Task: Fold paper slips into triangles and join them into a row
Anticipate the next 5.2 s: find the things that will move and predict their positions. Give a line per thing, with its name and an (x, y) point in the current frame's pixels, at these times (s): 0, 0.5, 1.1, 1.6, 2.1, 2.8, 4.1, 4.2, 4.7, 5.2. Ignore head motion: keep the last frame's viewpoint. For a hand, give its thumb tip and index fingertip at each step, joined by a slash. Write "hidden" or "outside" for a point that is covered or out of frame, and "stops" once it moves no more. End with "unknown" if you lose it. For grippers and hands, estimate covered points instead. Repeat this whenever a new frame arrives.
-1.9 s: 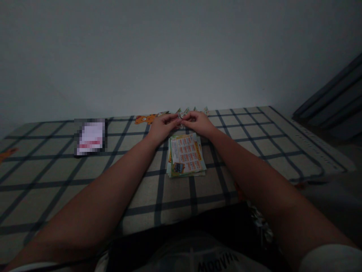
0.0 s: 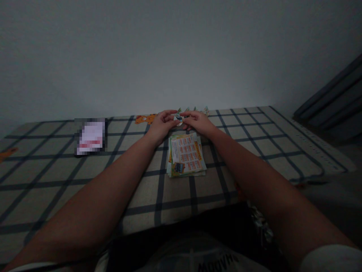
left hand: (180, 123)/(177, 113) (180, 119)/(178, 119) (181, 120)/(178, 120) (182, 121)/(181, 121) (180, 120)/(180, 120) (182, 123)/(181, 125) (176, 114)/(170, 109) (180, 118)/(174, 109) (178, 116)/(173, 110) (180, 117)/(179, 116)
right hand: (181, 121)/(179, 117) (182, 127)/(182, 125) (180, 125)/(183, 126) (181, 124)/(185, 123) (180, 121)/(182, 119) (181, 121)/(183, 121) (186, 112)/(189, 112) (185, 113)/(188, 113) (181, 117)/(184, 117) (181, 119)/(185, 120)

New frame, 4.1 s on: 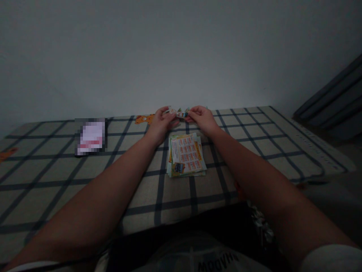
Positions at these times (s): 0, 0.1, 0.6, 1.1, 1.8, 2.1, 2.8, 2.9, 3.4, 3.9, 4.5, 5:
left hand: (176, 114)/(171, 109) (180, 118)/(174, 109) (178, 117)/(173, 110) (180, 118)/(179, 116) (176, 114)/(177, 115) (176, 112)/(177, 116) (180, 119)/(178, 119) (180, 119)/(177, 120) (180, 116)/(179, 118) (177, 110)/(177, 115) (177, 113)/(176, 117) (181, 119)/(180, 121)
right hand: (186, 112)/(189, 113) (185, 113)/(188, 113) (182, 117)/(184, 117) (181, 119)/(185, 120) (180, 119)/(184, 119) (181, 119)/(185, 118) (180, 121)/(184, 119) (179, 123)/(183, 120) (181, 122)/(188, 120) (181, 119)/(183, 118) (182, 122)/(183, 120) (179, 122)/(182, 122)

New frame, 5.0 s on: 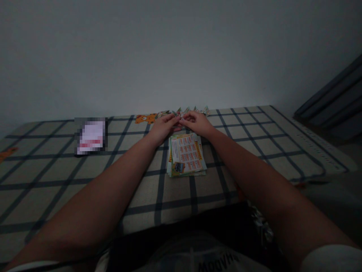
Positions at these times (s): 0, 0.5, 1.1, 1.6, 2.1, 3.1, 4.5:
left hand: (181, 118)/(180, 120) (180, 122)/(181, 121) (180, 121)/(180, 121) (180, 118)/(179, 123) (179, 124)/(179, 129) (178, 125)/(183, 123) (176, 124)/(174, 116)
right hand: (179, 122)/(182, 121) (184, 119)/(184, 122) (183, 119)/(184, 122) (182, 120)/(180, 119) (181, 123)/(182, 118) (185, 125)/(180, 114) (181, 121)/(182, 122)

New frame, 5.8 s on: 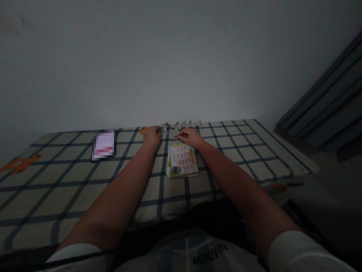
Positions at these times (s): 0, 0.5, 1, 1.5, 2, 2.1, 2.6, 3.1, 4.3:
folded paper triangle piece: (176, 133) (174, 131) (158, 122) (156, 127) (158, 127) stops
printed green and white paper slip: (183, 159) (183, 159) (183, 159) (183, 159) (183, 159) (183, 159) (183, 159) (181, 154) (172, 123)
left hand: (160, 133)/(161, 128) (169, 131)/(166, 129) (159, 134)/(158, 130) (157, 133)/(157, 131) (162, 131)/(161, 122) (167, 130)/(167, 123) (177, 135)/(179, 136) (177, 135)/(178, 136) (168, 127)/(168, 124)
right hand: (177, 138)/(178, 138) (176, 134)/(177, 135) (159, 126)/(160, 126) (156, 131)/(158, 131) (163, 130)/(163, 129) (168, 129)/(168, 129) (177, 146)/(182, 144) (180, 143)/(182, 144) (180, 129)/(178, 128)

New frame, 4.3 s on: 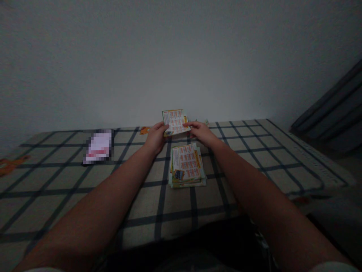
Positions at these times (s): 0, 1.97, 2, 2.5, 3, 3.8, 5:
printed green and white paper slip: (176, 122) (178, 127) (178, 127) (178, 127) (179, 127) (178, 125) (183, 130)
left hand: (171, 126)/(171, 124) (177, 131)/(177, 129) (177, 131)/(177, 129) (177, 131)/(178, 130) (177, 131)/(177, 129) (176, 128)/(176, 126) (180, 130)/(178, 129)

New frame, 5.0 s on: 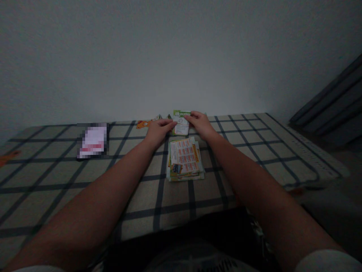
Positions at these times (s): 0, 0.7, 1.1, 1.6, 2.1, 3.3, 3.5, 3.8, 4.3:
printed green and white paper slip: (181, 123) (181, 123) (180, 125) (180, 123) (178, 122) (179, 116) (178, 115) (176, 114) (173, 115)

